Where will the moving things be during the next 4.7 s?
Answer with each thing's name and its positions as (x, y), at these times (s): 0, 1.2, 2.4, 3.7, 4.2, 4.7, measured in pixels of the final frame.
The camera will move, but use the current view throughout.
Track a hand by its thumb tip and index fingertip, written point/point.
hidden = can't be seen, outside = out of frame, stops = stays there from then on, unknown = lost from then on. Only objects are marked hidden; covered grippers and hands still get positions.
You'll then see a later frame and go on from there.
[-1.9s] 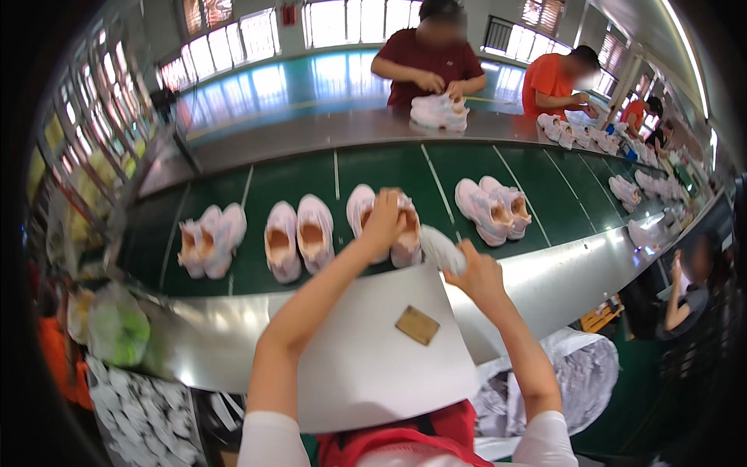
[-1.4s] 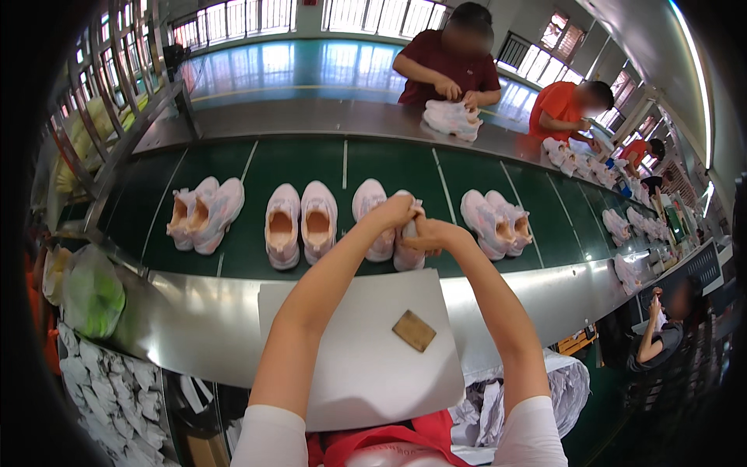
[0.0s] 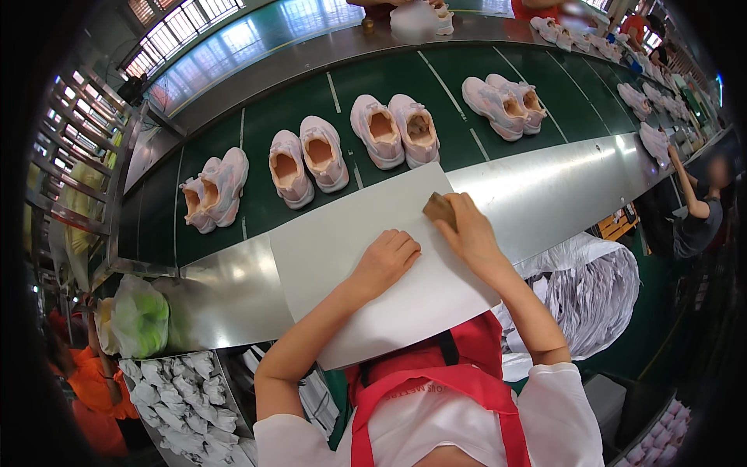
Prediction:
brown rectangular block: (440, 210) (407, 234) stops
white paper sheet: (379, 266) (336, 299) (330, 305) (335, 312) (394, 326) (342, 316)
crumpled lilac-white paper: hidden (537, 299) (535, 303) (570, 308) (425, 254) (342, 258)
left hand: (414, 257)/(416, 249) (376, 247)/(369, 257) (367, 250)/(359, 259) (368, 260)/(362, 264) (419, 299)/(383, 283) (336, 281)/(314, 281)
right hand: (439, 228)/(447, 202) (530, 319)/(542, 313) (544, 314)/(551, 308) (593, 316)/(583, 316) (444, 258)/(422, 257) (330, 340)/(351, 250)

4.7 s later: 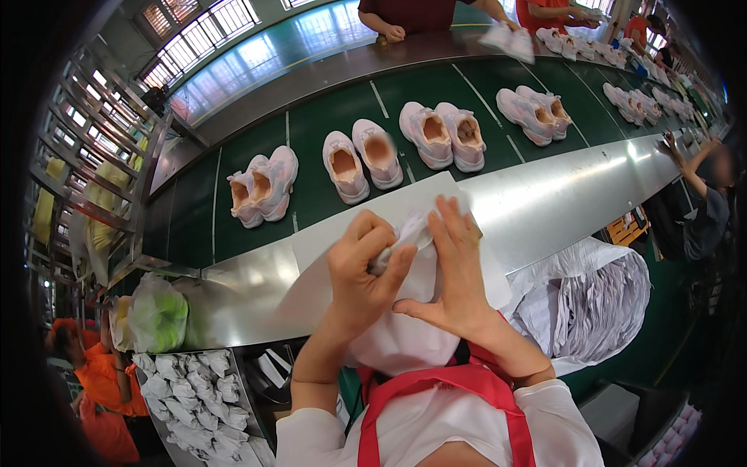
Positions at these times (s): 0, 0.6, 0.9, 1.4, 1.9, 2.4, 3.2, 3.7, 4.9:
white paper sheet: (397, 298) (447, 261) (404, 292) (413, 258) (379, 208) (397, 183) (430, 139) (442, 134) hidden
crumpled lilac-white paper: (411, 233) (501, 172) (436, 236) hidden hidden hidden hidden hidden hidden
pair of pink sneakers: (263, 187) (263, 187) (263, 187) (263, 187) (263, 187) (263, 187) (263, 187) (263, 187) (223, 209)
pair of pink sneakers: (362, 160) (362, 160) (362, 160) (362, 160) (362, 160) (362, 160) (362, 160) (362, 160) (337, 169)
left hand: (413, 247)/(390, 250) (423, 283)/(396, 223) (364, 205)/(416, 221) (405, 216)/(411, 214) (384, 190)/(365, 175) (378, 138)/(384, 157) (434, 118)/(432, 119) (441, 147)/(436, 121) (248, 218)/(233, 209)
right hand: (396, 312)/(428, 219) (466, 216)/(473, 192) (401, 331)/(386, 343) (399, 283)/(409, 235) (378, 251)/(406, 183) (398, 216)/(423, 170) (438, 148)/(443, 138) (446, 137)/(446, 119) (362, 182)/(362, 176)

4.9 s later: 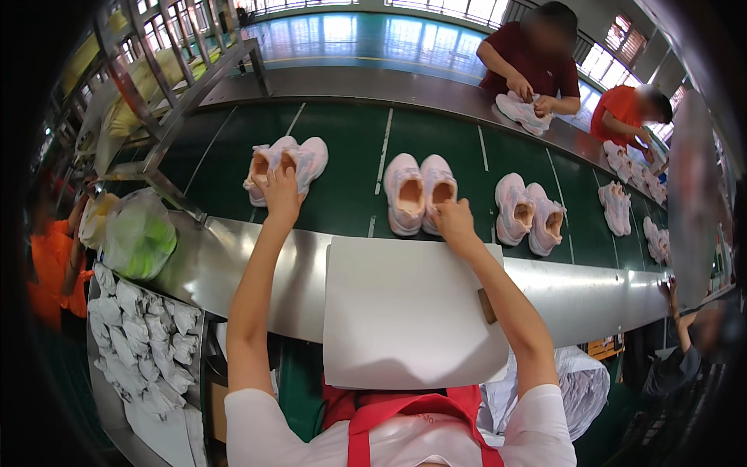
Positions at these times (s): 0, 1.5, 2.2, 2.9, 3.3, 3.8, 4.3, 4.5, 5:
brown rectangular block: (487, 306) (467, 283) (464, 294) stops
white paper sheet: (411, 313) (407, 316) (386, 323) (380, 325) (387, 324) (405, 377) (412, 345) (418, 362) (448, 345)
crumpled lilac-white paper: hidden (517, 391) (517, 391) (512, 389) (535, 392) (586, 349) (465, 294) (484, 325) (518, 340)
pair of pink sneakers: (286, 168) (300, 180) stops
left hand: (308, 191)/(297, 173) (427, 292)/(429, 294) (418, 286)/(420, 288) (416, 287)/(416, 289) (417, 293)/(417, 295) (447, 373)/(431, 365) (420, 298)/(417, 290) (438, 358)/(426, 301) (448, 378)/(434, 284)
right hand: (434, 217)/(436, 211) (464, 291)/(470, 285) (493, 401)/(505, 401) (478, 411)/(502, 402) (517, 409)/(515, 408) (521, 375)/(525, 360) (492, 424)/(544, 373) (418, 392)/(482, 321) (442, 344)/(470, 305)

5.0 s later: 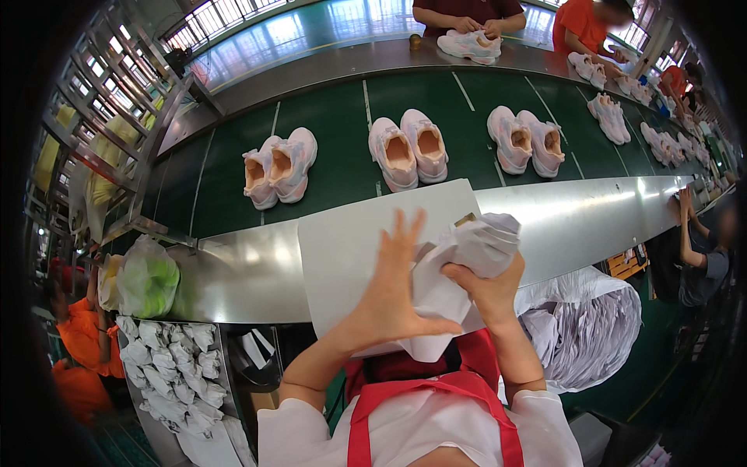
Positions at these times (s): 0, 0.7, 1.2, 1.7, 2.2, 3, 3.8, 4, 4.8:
brown rectangular block: (466, 222) (466, 222) (466, 222) (466, 222) (466, 222) (466, 222) (466, 222) (466, 222) (417, 257)
white paper sheet: (449, 280) (415, 317) (446, 237) (409, 220) (416, 203) (437, 146) hidden hidden hidden
crumpled lilac-white paper: (490, 237) (378, 280) hidden hidden hidden hidden hidden hidden hidden
white paper sheet: (344, 251) (344, 251) (344, 251) (344, 251) (344, 251) (344, 251) (344, 251) (344, 251) (369, 267)
left hand: (454, 312)/(414, 217) (422, 226)/(453, 227) (445, 256)/(437, 219) (403, 204)/(368, 180) (405, 144)/(410, 167) (438, 132)/(435, 134) (441, 135)/(442, 127) (440, 140)/(441, 123) (400, 254)/(411, 240)
right hand: (438, 276)/(459, 232) (420, 354)/(398, 357) (434, 262)/(459, 206) (404, 269)/(427, 210) (421, 246)/(432, 199) (440, 159)/(444, 154) (448, 142)/(448, 128) (454, 168)/(462, 140) (423, 262)/(426, 250)

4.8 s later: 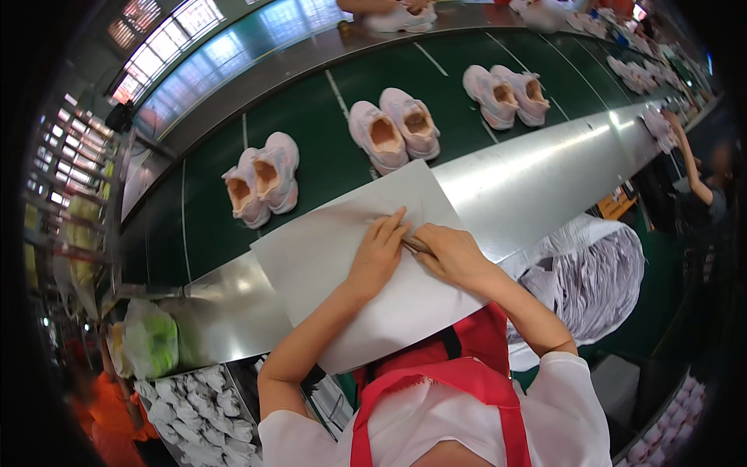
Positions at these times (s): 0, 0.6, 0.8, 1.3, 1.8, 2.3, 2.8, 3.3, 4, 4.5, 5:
brown rectangular block: (416, 244) (407, 223) stops
white paper sheet: (368, 266) (364, 297) (355, 294) (354, 293) (373, 316) (370, 329) (332, 330) (395, 270) (367, 269) (344, 246) (337, 228)
crumpled lilac-white paper: hidden (561, 292) (561, 292) (553, 287) (580, 280) (307, 258) (302, 298) (378, 218) hidden hidden hidden
left hand: (397, 245)/(406, 227) (375, 250)/(375, 255) (371, 249)/(371, 254) (368, 248)/(366, 255) (396, 287)/(380, 294) (387, 277)/(366, 259) (303, 283)/(300, 212) (374, 297)/(332, 230) (348, 246)/(374, 235) (345, 226)/(331, 227) (314, 180)/(320, 184)
right hand: (423, 249)/(424, 235) (527, 263)/(531, 257) (535, 313)/(556, 309) (539, 308)/(550, 304) (569, 283)/(568, 276) (413, 285)/(400, 248) (346, 337)/(338, 230) (400, 261)/(405, 211) (351, 316)/(353, 282) (339, 293)/(349, 207) (338, 281)/(334, 236)

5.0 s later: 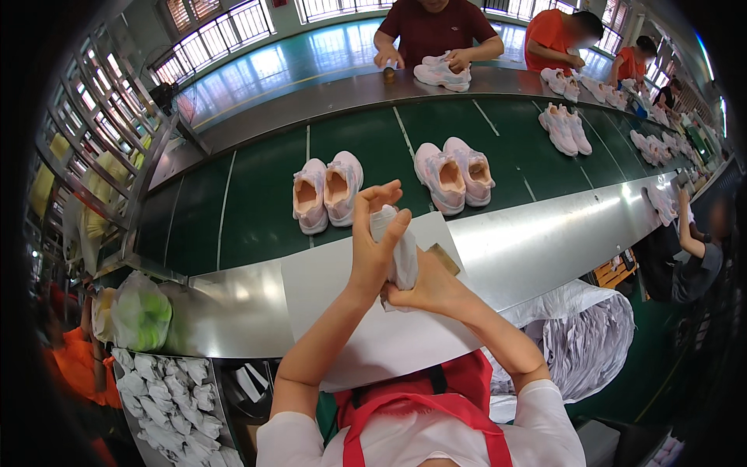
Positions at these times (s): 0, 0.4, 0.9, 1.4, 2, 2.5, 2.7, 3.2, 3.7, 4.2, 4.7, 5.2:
brown rectangular block: (442, 262) (442, 262) (442, 262) (442, 262) (442, 262) (426, 264) (427, 264) (424, 259) (436, 262) (439, 269) stops
white paper sheet: (397, 249) (402, 228) (469, 185) (442, 178) hidden hidden hidden hidden hidden hidden hidden hidden
white paper sheet: (379, 327) (379, 327) (379, 327) (379, 327) (379, 327) (379, 327) (379, 327) (384, 299) (367, 332) (370, 335) stops
pair of pink sneakers: (327, 191) (327, 191) (327, 191) (327, 191) (327, 191) (335, 189) (303, 198) (262, 205) stops
left hand: (403, 202)/(400, 207) (388, 164)/(390, 193) (447, 161)/(444, 153) (439, 158)/(439, 155) (447, 160)/(447, 154) (358, 212)/(349, 199) (318, 219)/(312, 208) (393, 287)/(401, 276) (362, 296)/(365, 293) (365, 294)/(366, 291) (370, 298)/(358, 296) (374, 298)/(360, 296)
right hand: (387, 296)/(387, 256) (397, 262)/(419, 211) (480, 208)/(485, 190) (444, 184)/(448, 179) (451, 162)/(452, 154) (427, 273)/(438, 244) (424, 275)/(435, 249) (429, 267)/(428, 261) (436, 261)/(444, 248) (458, 319)/(458, 311) (460, 354)/(467, 338) (461, 395)/(472, 391)

